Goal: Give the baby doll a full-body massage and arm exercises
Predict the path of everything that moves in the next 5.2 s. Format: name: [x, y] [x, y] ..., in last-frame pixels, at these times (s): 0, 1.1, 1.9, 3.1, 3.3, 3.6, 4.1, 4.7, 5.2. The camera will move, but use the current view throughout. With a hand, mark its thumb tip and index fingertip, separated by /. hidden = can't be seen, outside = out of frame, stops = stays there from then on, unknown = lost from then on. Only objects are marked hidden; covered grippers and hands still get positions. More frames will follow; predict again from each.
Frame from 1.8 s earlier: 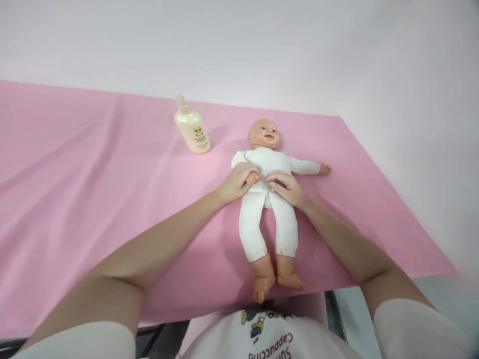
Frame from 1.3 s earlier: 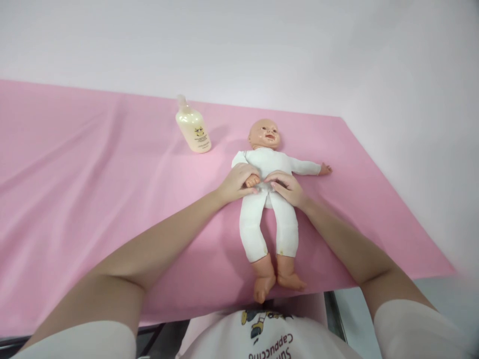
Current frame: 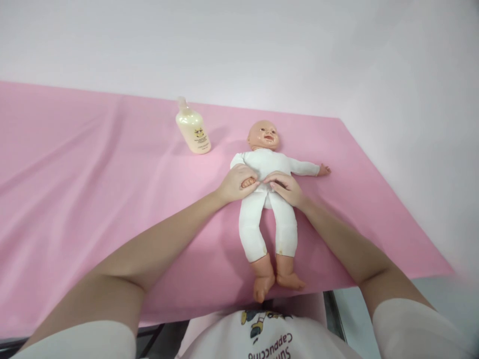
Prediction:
baby doll in white bodysuit: [267, 179] [265, 177] [264, 178] [260, 176] stops
left hand: [259, 183]/[255, 183] [214, 157]/[217, 162] [243, 192]/[247, 194] [256, 236]/[271, 242] [258, 253]/[267, 272] [256, 268]/[271, 267] [260, 258]/[261, 264] [255, 227]/[285, 238] [258, 273]/[276, 242]
right hand: [269, 182]/[262, 186] [275, 177]/[270, 181] [276, 181]/[269, 182] [264, 289]/[251, 266] [263, 280]/[252, 265] [269, 277]/[255, 258] [266, 275]/[249, 253] [264, 273]/[250, 264] [269, 281]/[259, 265]

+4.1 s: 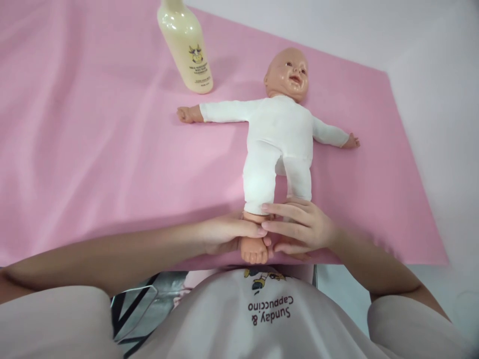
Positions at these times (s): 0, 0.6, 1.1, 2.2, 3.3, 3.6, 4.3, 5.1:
left hand: [269, 234]/[269, 240] [269, 202]/[299, 217] [267, 253]/[288, 219] [269, 232]/[282, 225] [237, 170]/[261, 214] [243, 173]/[264, 201] [244, 195]/[238, 158] [253, 196]/[290, 231]
right hand: [274, 252]/[258, 228] [270, 248]/[256, 238] [276, 259]/[267, 241] [276, 263]/[261, 241] [270, 237]/[269, 231] [269, 243]/[281, 236] [288, 230]/[292, 237] [296, 241]/[293, 244]

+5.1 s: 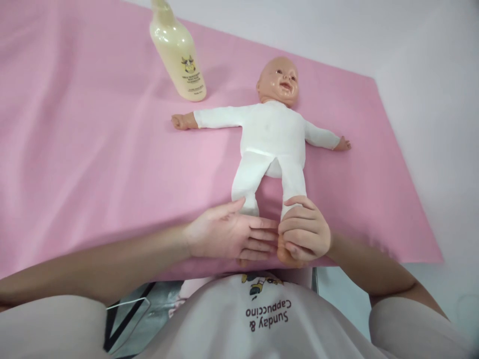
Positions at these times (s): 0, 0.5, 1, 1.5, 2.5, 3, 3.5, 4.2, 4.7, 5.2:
left hand: [246, 199]/[284, 233] [229, 185]/[278, 206] [234, 189]/[280, 208] [241, 202]/[282, 218] [245, 209]/[282, 225] [247, 208]/[284, 226] [243, 203]/[281, 230] [246, 206]/[283, 227] [240, 198]/[279, 212] [236, 199]/[279, 208]
right hand: [289, 243]/[287, 246] [276, 247]/[272, 229] unknown

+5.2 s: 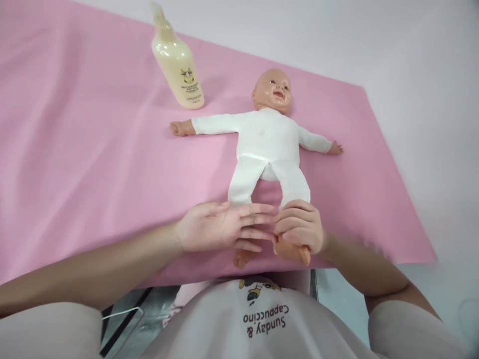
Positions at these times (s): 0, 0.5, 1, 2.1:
left hand: [231, 203]/[274, 210] [237, 214]/[278, 224] [238, 221]/[277, 226] [245, 230]/[272, 214]
right hand: [282, 252]/[280, 246] [281, 260]/[280, 259] [283, 305]/[273, 261] [265, 253]/[254, 224]

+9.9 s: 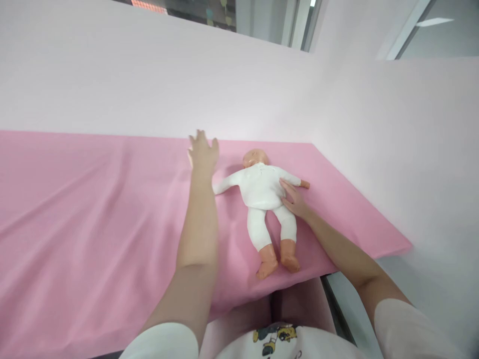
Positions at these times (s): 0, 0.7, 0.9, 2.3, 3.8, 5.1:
left hand: [215, 140]/[206, 130] [272, 182]/[276, 179] [266, 187]/[271, 182] [254, 185]/[244, 174] [245, 188]/[242, 176] [257, 192]/[260, 193]
right hand: [278, 198]/[276, 182] [258, 198]/[252, 197] [263, 197]/[256, 198] [267, 186]/[274, 176] [252, 189]/[256, 175] unknown

